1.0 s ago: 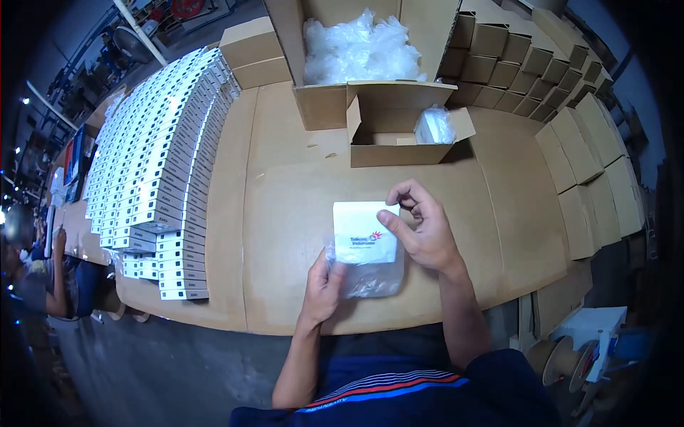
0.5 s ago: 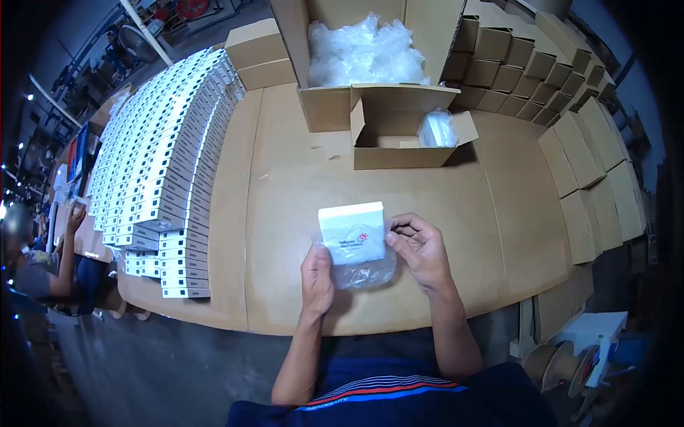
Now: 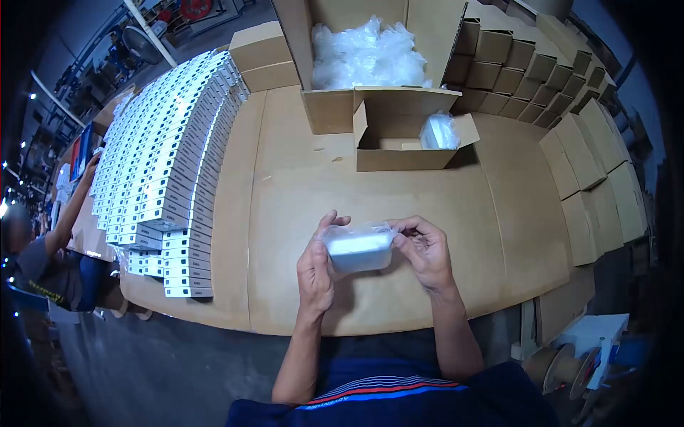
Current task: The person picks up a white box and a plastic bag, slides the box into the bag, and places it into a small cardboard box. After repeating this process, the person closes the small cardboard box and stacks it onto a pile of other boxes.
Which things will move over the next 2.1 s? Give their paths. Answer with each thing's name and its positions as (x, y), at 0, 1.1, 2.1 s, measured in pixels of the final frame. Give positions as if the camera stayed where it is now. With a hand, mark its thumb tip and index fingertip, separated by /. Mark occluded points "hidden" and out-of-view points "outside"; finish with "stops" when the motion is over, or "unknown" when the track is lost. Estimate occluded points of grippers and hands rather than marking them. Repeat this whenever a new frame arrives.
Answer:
clear plastic bag: (359, 249) (375, 243) (370, 253)
left hand: (320, 240)/(331, 215) (344, 240)/(356, 241) (366, 262)/(363, 240)
right hand: (393, 236)/(392, 229) (404, 234)/(400, 231) (391, 256)/(388, 237)

